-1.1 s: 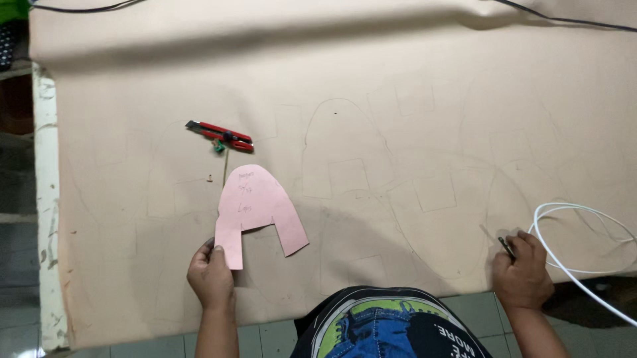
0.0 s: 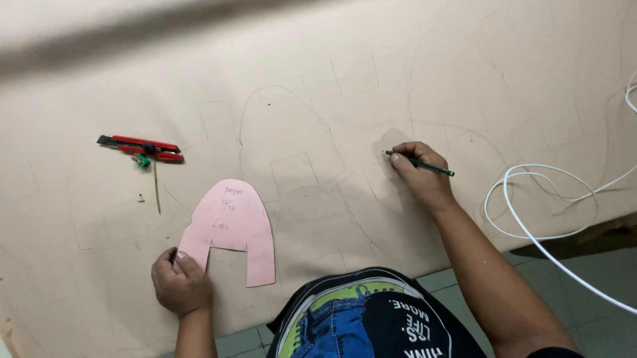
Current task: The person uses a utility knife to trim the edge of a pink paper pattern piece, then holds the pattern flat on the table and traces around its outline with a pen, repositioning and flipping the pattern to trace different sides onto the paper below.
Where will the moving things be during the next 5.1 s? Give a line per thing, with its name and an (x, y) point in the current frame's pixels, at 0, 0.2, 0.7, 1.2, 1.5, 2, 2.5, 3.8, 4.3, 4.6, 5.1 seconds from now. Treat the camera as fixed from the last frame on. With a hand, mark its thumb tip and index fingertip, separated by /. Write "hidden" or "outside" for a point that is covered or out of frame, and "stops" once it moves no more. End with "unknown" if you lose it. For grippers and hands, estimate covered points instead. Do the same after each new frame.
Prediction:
pink paper pattern: (231, 225) (232, 224) (231, 224) (232, 222) (234, 221) (249, 227) (254, 229) (273, 239) (169, 278) stops
dark green pencil: (420, 163) (419, 162) (419, 167) (415, 166) (394, 158) (293, 93) (295, 95) (308, 211) (186, 265) (108, 188) (173, 133)
red utility knife: (141, 148) (141, 148) (141, 148) (141, 148) (141, 148) (141, 148) (141, 148) (141, 148) (141, 148) (141, 148) (175, 112)
left hand: (181, 255)/(173, 251) (182, 254)/(173, 249) (182, 254)/(173, 250) (182, 253)/(173, 251) (184, 251)/(174, 248) (192, 253)/(191, 256) (198, 252)/(196, 259) (158, 281)/(131, 265) (158, 302)/(139, 270) (135, 297)/(122, 265) (133, 302)/(118, 266)
right hand: (395, 157)/(394, 151) (394, 156)/(394, 151) (395, 163)/(394, 157) (392, 161)/(392, 159) (365, 155)/(366, 148) (266, 91)/(267, 85) (270, 97)/(271, 96) (304, 221)/(321, 202) (181, 268)/(186, 248) (118, 201)/(98, 179) (171, 142)/(176, 121)

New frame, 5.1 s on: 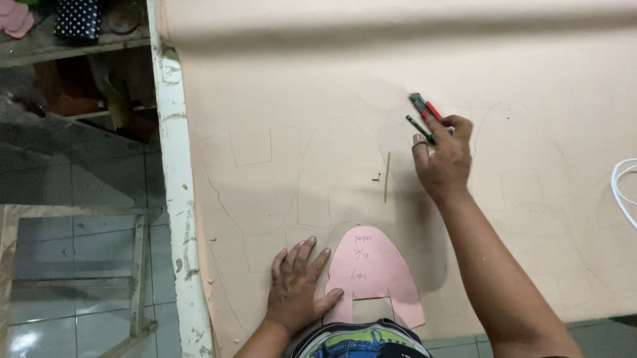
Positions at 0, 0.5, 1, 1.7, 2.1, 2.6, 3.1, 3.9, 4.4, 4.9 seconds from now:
pink paper pattern: (370, 272) (371, 273) (380, 279) (369, 275) (365, 284) (366, 273) (366, 273) (368, 272) (211, 275) (206, 322)
dark green pencil: (422, 130) (367, 131) (363, 140) (291, 225) (347, 224) (599, 335) (594, 322) (595, 322) (590, 351) outside
red utility knife: (428, 111) (438, 127) stops
large beige sheet: (413, 164) (413, 164) (413, 164) (413, 164) (413, 164) (410, 160) (401, 157) (417, 156) (421, 167) (414, 189)
left hand: (338, 292)/(326, 252) (332, 285)/(321, 269) (340, 296)/(336, 278) (330, 295)/(330, 279) (328, 296)/(329, 274) (226, 322)/(180, 317) (212, 324)/(209, 320) (360, 333)/(324, 292) (230, 327)/(212, 329) outside
right hand: (418, 138)/(429, 120) (352, 129)/(350, 120) (343, 140)/(337, 134) (278, 231)/(272, 225) (329, 229)/(323, 230) (583, 316)/(575, 323) (569, 305)/(565, 322) (568, 307)/(571, 323) (560, 332)/(563, 350) outside

